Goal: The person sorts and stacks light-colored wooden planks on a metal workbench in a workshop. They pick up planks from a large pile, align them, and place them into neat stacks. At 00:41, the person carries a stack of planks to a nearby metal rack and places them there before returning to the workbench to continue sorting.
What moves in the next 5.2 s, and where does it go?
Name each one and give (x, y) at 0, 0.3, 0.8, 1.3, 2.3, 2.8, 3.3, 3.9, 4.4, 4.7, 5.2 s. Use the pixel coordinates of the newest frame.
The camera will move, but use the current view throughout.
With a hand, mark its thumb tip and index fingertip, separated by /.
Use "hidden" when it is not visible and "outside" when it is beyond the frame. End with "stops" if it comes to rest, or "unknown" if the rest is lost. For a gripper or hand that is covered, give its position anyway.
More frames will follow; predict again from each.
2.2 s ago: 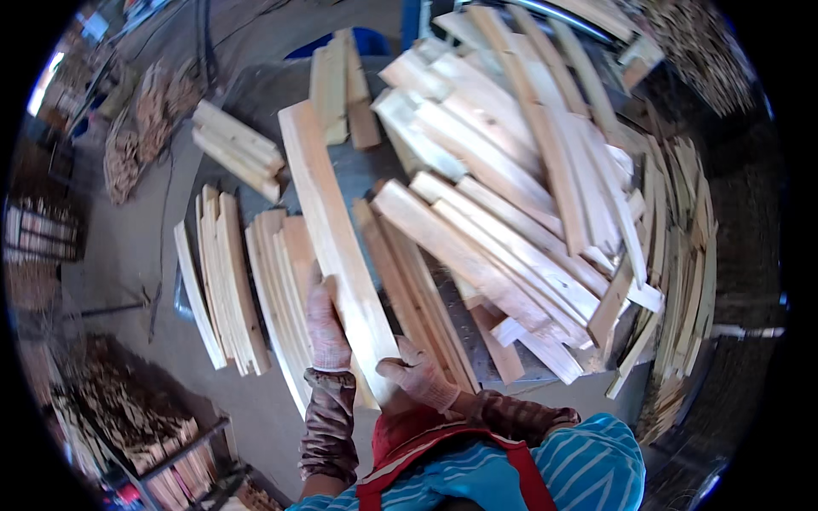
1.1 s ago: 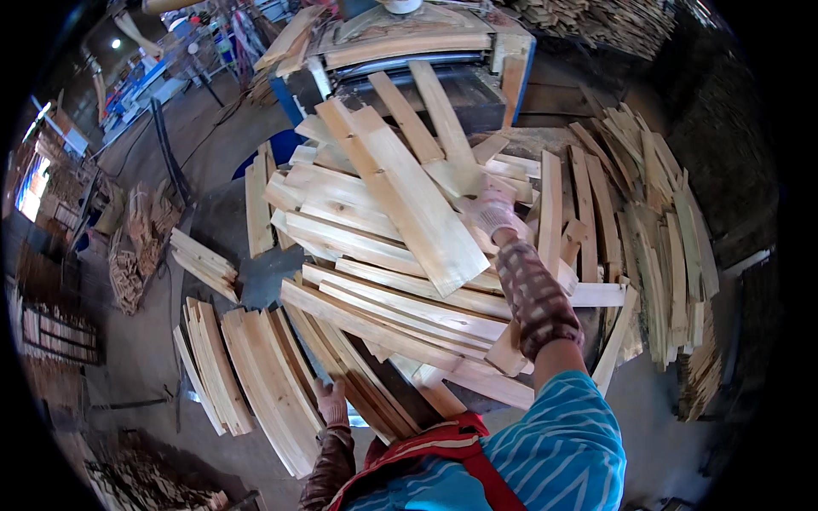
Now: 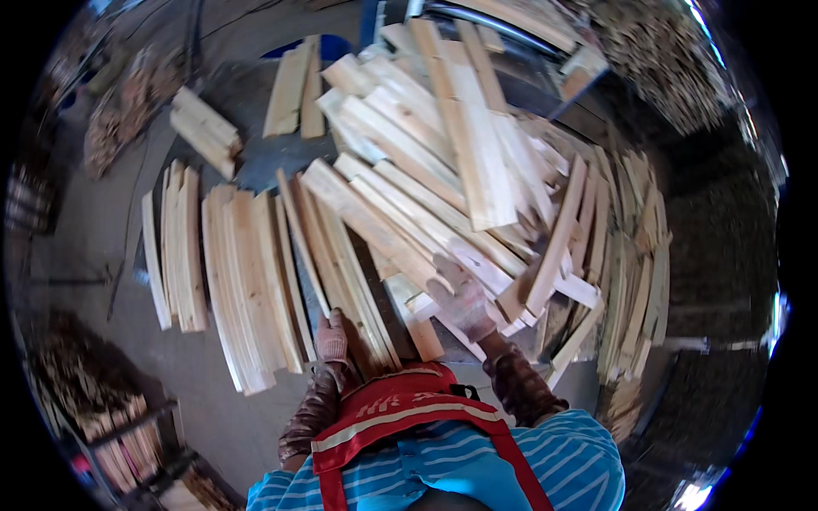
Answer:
knotty pine plank: (450, 121) (452, 113) (425, 175) (353, 191) (314, 277) hidden hidden hidden hidden hidden hidden
cream-colored plank: (486, 138) (485, 129) (489, 128) (449, 170) (478, 178) stops
large bundle of planks: (343, 275) (343, 275) (343, 275) (343, 275) (338, 276) (338, 271) (334, 267) (320, 247) stops
small bundle of planks: (183, 245) (183, 245) (183, 245) (183, 245) (183, 245) (183, 245) (186, 236) (184, 232) (174, 252) (153, 277) (223, 264)
wide stack of pale planks: (249, 287) (249, 287) (249, 287) (249, 287) (249, 287) (249, 287) (249, 287) (267, 283) (249, 283) (224, 278) (193, 270)
left hand: (340, 313)/(323, 307) (335, 300)/(317, 294) (418, 252)/(419, 222) (351, 307)/(346, 268) (333, 303)/(318, 290) (330, 302)/(319, 295) (195, 267)/(160, 260) (193, 265)/(165, 247) (169, 262)/(166, 255) (142, 294)/(161, 289) (221, 305)/(208, 282)
right hand: (432, 284)/(444, 255) (469, 224)/(488, 189) (465, 223)/(487, 194) (450, 282)/(449, 261) (374, 318)/(377, 309) (382, 327)/(379, 317) (363, 313)/(368, 293) (292, 306)/(318, 289) (271, 312)/(292, 286) (231, 307)/(257, 283) (272, 286)/(273, 273)

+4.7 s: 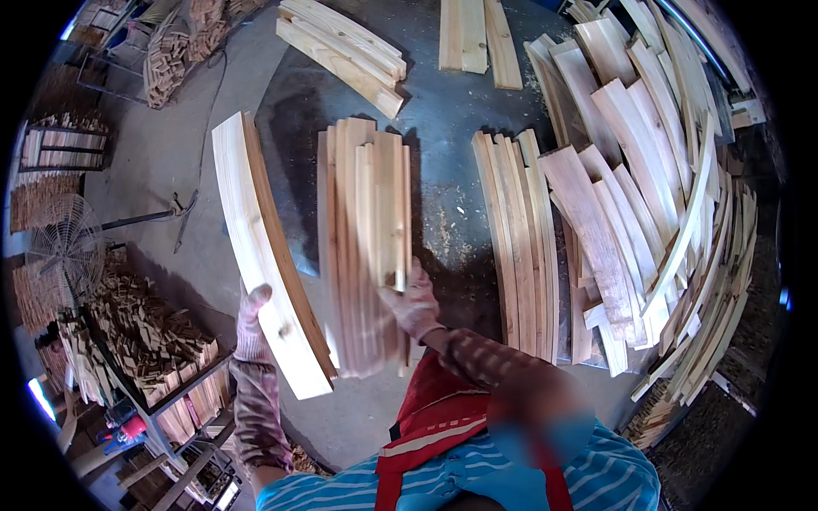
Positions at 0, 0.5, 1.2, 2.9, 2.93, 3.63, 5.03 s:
large bundle of planks: (521, 240) (521, 240) (486, 266) outside outside outside outside
small bundle of planks: (271, 255) (392, 249) (445, 262) hidden hidden hidden hidden
wide stack of pale planks: (366, 245) (322, 236) stops
left hand: (262, 292)/(286, 274) (404, 317)/(368, 271) (457, 297)/(417, 278) outside outside outside outside
right hand: (380, 288)/(415, 258) (456, 279)/(457, 261) (520, 298)/(526, 279) outside/(283, 510) outside outside outside

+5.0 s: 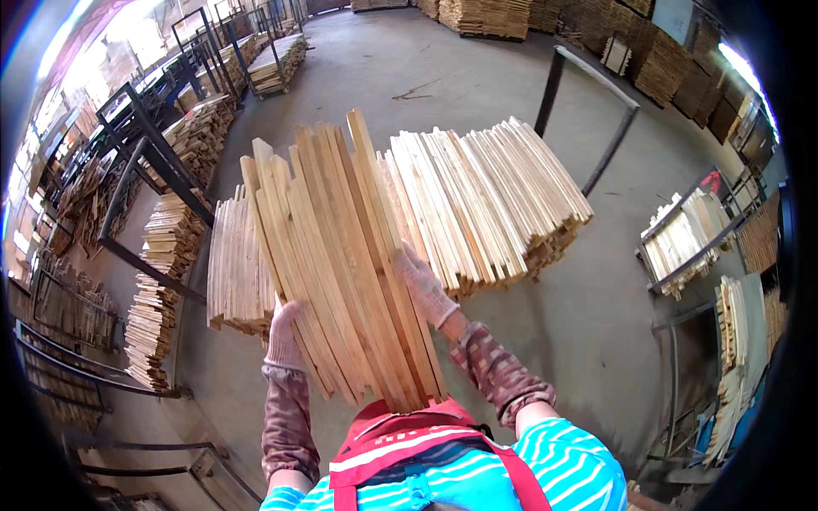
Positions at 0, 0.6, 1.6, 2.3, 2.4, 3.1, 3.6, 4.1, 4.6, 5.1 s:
large bundle of planks: (345, 268) (410, 211) (411, 212) hidden hidden hidden hidden hidden hidden hidden
left hand: (299, 308)/(303, 286) (341, 238)/(341, 236) (331, 225)/(332, 225) (511, 264)/(516, 250) (543, 320)/(554, 307) outside unknown
right hand: (397, 262)/(393, 247) (477, 236)/(502, 223) (454, 299)/(471, 290) (488, 400)/(477, 404) (461, 457)/(450, 455) outside outside unknown

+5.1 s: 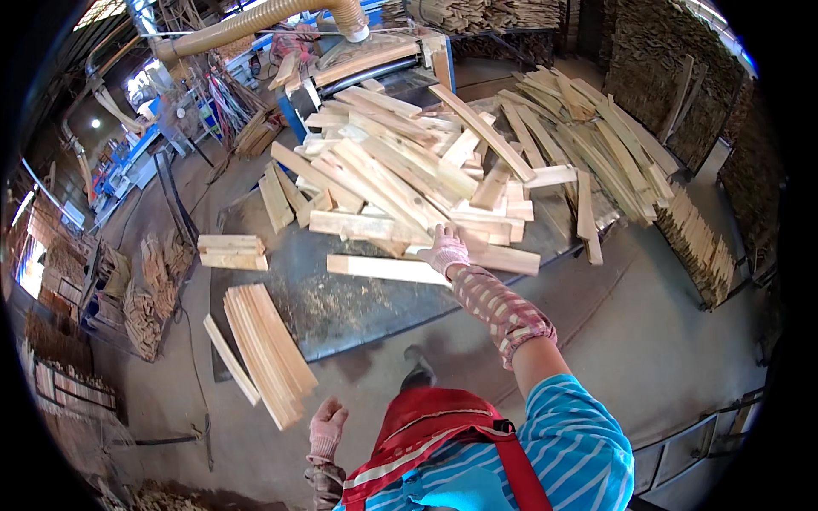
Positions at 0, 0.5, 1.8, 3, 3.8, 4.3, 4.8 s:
light tan plank: (390, 192) (400, 176) (353, 201) (361, 203) (334, 315) (326, 279) (326, 279)
slim whitish plank: hidden hidden (372, 130) (366, 130) (367, 164) (276, 278) (234, 371)
left hand: (343, 410)/(335, 397) (361, 221)/(351, 217) (375, 222)/(378, 213) (381, 226)/(374, 228) (360, 327)/(353, 327) (313, 287)/(308, 294) (239, 383)/(237, 386)
right hand: (419, 252)/(439, 226) (436, 236)/(442, 216) (416, 170)/(414, 163) (416, 152)/(415, 152) (428, 199)/(421, 173) (325, 311)/(316, 291) (415, 168)/(422, 152)

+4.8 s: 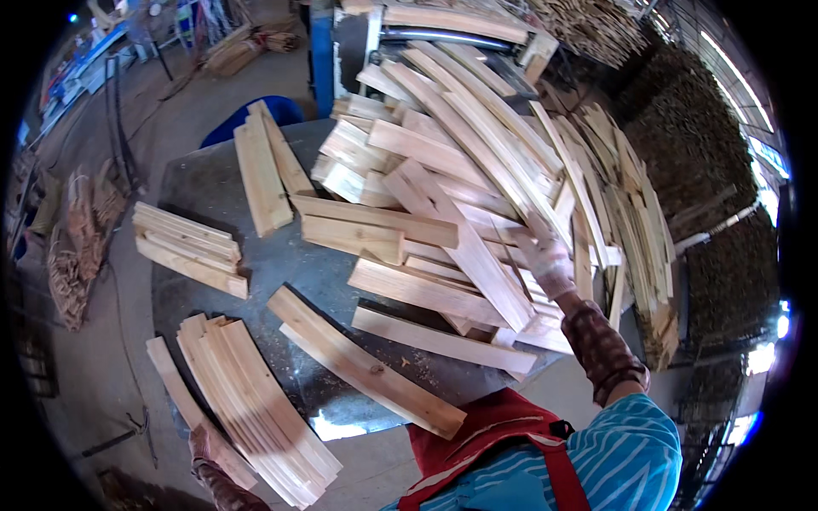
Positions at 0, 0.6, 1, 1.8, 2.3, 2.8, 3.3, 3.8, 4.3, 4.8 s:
light tan plank: (364, 362) (364, 362) (364, 362) (364, 362) (364, 362) (364, 362) (345, 364) (352, 361) (339, 353) (348, 363)
pair of pine planks: (467, 141) (471, 151) (460, 174) (461, 236) (433, 252) (350, 299) (353, 337) (360, 345) (342, 339) (353, 348)
yellowish long plank: hidden hidden hidden (520, 158) (502, 241) stops
beige long plank: hidden hidden hidden hidden (486, 124) (533, 181) hidden hidden hidden hidden
left hand: (201, 422)/(197, 421) (420, 314)/(419, 291) (497, 211)/(484, 210) (517, 292)/(503, 279) (503, 321)/(470, 306) (430, 373)/(402, 359) (423, 400)/(394, 419) (419, 411)/(405, 419) (406, 410)/(392, 409) (406, 402)/(386, 408)
right hand: (521, 238)/(530, 213) (539, 236)/(543, 218) (541, 254)/(530, 234) (541, 229)/(531, 213) (510, 198)/(524, 168) (572, 256)/(559, 253) (446, 406)/(441, 368) (440, 426)/(432, 403) (425, 421)/(411, 394) (428, 410)/(416, 389)

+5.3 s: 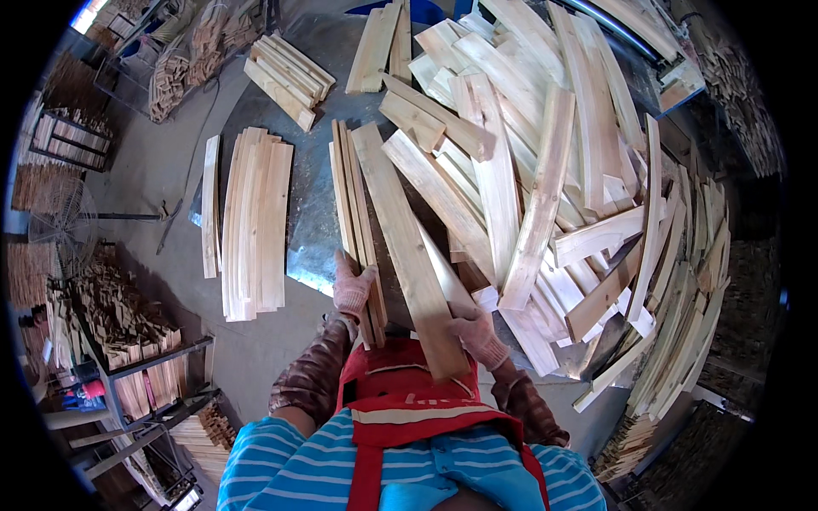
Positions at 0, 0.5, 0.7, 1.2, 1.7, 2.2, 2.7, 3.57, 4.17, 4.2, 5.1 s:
light tan plank: (350, 230) (346, 226) (344, 210) (346, 212) (306, 219) (215, 192) (211, 204) stops
pair of pine planks: (363, 230) (358, 223) (358, 209) (370, 195) (346, 231) (346, 231) (354, 215) (348, 233) (365, 240) (366, 240) (352, 241)
smooth beige plank: (409, 249) (402, 236) (401, 225) (412, 217) (401, 219) (375, 204) (366, 197) (368, 215) (376, 229) stops
left hand: (374, 267)/(338, 251) (368, 268)/(330, 255) (382, 273)/(359, 244) (396, 261)/(392, 242) (313, 263)/(304, 243) (208, 229)/(201, 222) (365, 246)/(344, 232) (353, 237)/(349, 245) (375, 253)/(360, 247) (373, 253)/(358, 249) (342, 246)/(345, 248)
right hand: (448, 325)/(437, 311) (449, 324)/(448, 317) (444, 321)/(444, 314) (443, 305)/(449, 298) (425, 295)/(432, 276) (386, 306)/(398, 279) (369, 289)/(391, 262) (368, 291)/(382, 270) (394, 299)/(407, 265) (404, 296)/(419, 259) (437, 304)/(421, 288)

